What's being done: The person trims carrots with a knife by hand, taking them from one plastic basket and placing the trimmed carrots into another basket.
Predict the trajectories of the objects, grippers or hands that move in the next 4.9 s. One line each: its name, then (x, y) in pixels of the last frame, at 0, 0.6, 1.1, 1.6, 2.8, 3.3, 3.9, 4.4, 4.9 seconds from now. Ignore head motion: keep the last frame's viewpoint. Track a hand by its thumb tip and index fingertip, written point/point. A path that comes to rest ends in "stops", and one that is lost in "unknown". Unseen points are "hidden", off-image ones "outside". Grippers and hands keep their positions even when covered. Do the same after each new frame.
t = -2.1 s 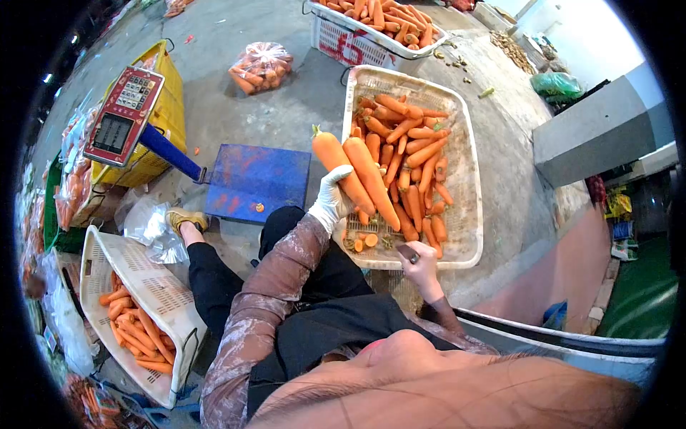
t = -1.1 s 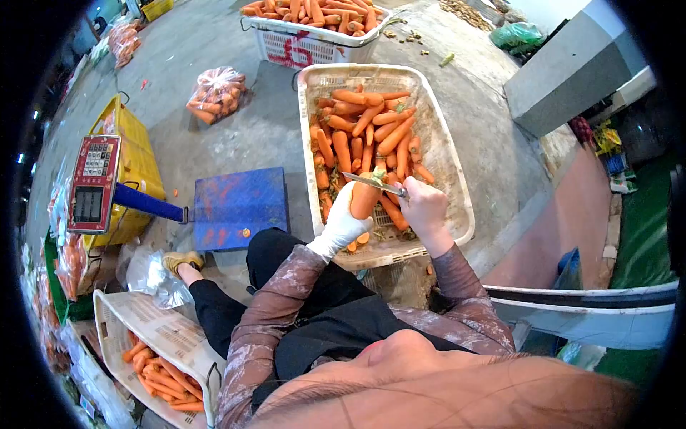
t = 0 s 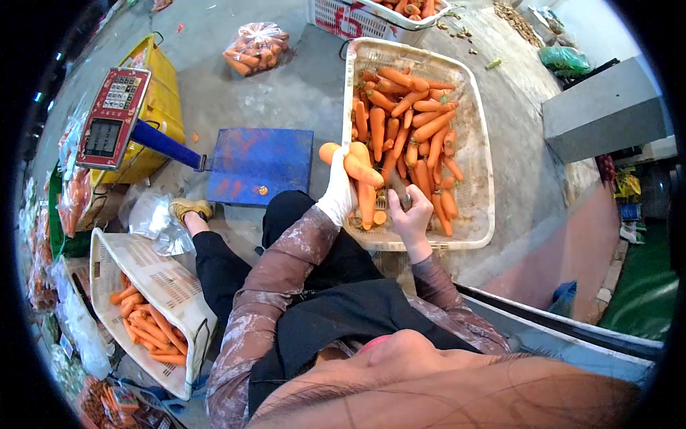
small knife: (406, 201) (403, 174) (397, 170) (413, 183) (403, 150) (456, 182) (379, 180) (374, 182) (407, 165)
pair of carrots: (358, 175) (363, 173) (361, 173) (344, 162) hidden hidden hidden hidden hidden
pair of carrots: hidden hidden hidden (398, 159) (393, 157) (386, 163) (345, 157) (343, 160) (345, 166)
left hand: (345, 143)/(364, 152) (349, 141)/(373, 153) (348, 146)/(372, 157) (328, 143)/(368, 139) (166, 242)/(178, 226) (388, 148)/(404, 151) (326, 142)/(350, 144) (327, 142)/(353, 147) (336, 146)/(350, 152)
right hand: (392, 193)/(403, 200) (396, 182)/(406, 196) (396, 178)/(402, 188) (406, 180)/(415, 193) (393, 159)/(396, 166) (425, 188)/(426, 191) (393, 172)/(402, 185) (386, 172)/(395, 184) (401, 170)/(406, 177)

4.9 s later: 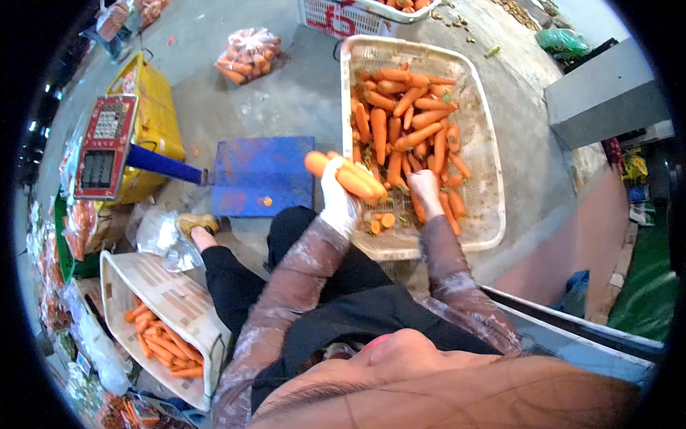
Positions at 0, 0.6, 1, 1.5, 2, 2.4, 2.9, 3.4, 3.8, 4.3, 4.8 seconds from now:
small knife: (413, 166) (383, 135) (394, 124) (383, 124) (385, 149) (427, 190) (415, 195) (427, 168) (436, 165) (381, 96) (376, 99)
pair of carrots: (347, 177) (165, 281) (162, 345) hidden hidden hidden hidden hidden hidden hidden hidden
pair of carrots: (379, 134) (380, 125) (373, 117) (373, 113) (374, 159) (408, 204) (385, 195) (420, 198) (311, 205) (144, 321) hidden
left hand: (336, 158)/(351, 162) (157, 277)/(161, 270) (164, 337)/(167, 331) (188, 248)/(195, 244) (255, 191)/(267, 187) (392, 149)/(410, 169) (375, 179)/(399, 168) (407, 216)/(411, 163) (305, 229)/(321, 183) (137, 321)/(141, 306) (160, 314)/(163, 307)
right hand: (407, 173)/(412, 179) (376, 149)/(394, 140) (376, 124)/(374, 127) (374, 115)/(369, 126) (376, 155)/(371, 163) (408, 226)/(404, 212) (400, 199)/(407, 198) (439, 179)/(446, 184) (440, 189)/(445, 181) (369, 115)/(369, 113) (357, 114)/(364, 111)

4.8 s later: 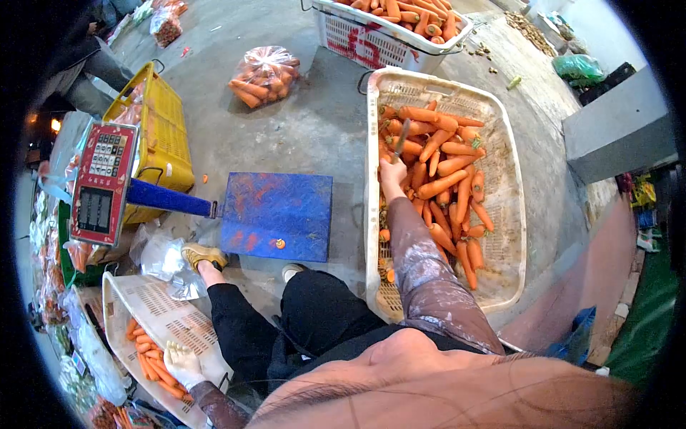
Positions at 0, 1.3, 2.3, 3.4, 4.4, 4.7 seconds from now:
small knife: (401, 140) (395, 143) (443, 211) (402, 120) (409, 120) (492, 155)
pair of carrots: (387, 163) (358, 241) (410, 239) (135, 349) hidden hidden
pair of carrots: hidden (423, 116) (423, 116) (427, 118) (421, 116) (439, 162)
left hand: (166, 351)/(169, 344) (373, 246)/(375, 218) (414, 282)/(418, 245) (135, 332)/(139, 320) (166, 318)/(175, 309) (281, 270)/(277, 226)
right hand: (381, 156)/(388, 152) (403, 151)/(407, 136) (458, 227)/(466, 221) (415, 132)/(416, 122) (421, 138)/(419, 117) (461, 182)/(468, 153)

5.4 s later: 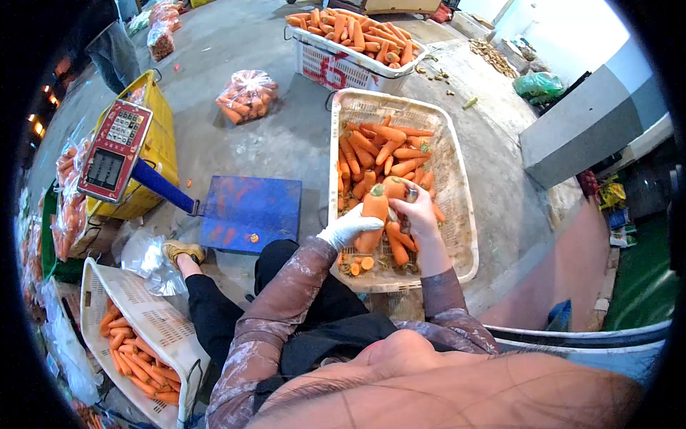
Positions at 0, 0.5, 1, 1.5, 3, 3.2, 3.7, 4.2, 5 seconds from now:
small knife: (408, 195) (393, 204) (390, 204) (387, 209) hidden (391, 199) (387, 189) (413, 181) (409, 203)
pair of carrots: (379, 211) (356, 182) (361, 188) (356, 188) (128, 338) hidden hidden hidden hidden
pair of carrots: hidden (401, 183) (401, 183) (401, 183) (400, 181) (397, 179) (388, 177) (387, 203) (366, 207)
left hand: (381, 221)/(384, 202) (372, 204)/(364, 191) (371, 213)/(366, 200) (368, 212)/(361, 199) (130, 324)/(131, 319) (139, 302)/(144, 295) (219, 222)/(217, 212) (363, 208)/(384, 196) (370, 240)/(363, 217)
right hand: (390, 199)/(392, 179) (399, 217)/(407, 219) (393, 211)/(399, 215) (400, 223)/(402, 218) (399, 177)/(402, 184) (402, 172)/(398, 178) (402, 169)/(391, 170) (413, 218)/(388, 214) (409, 217)/(415, 221)

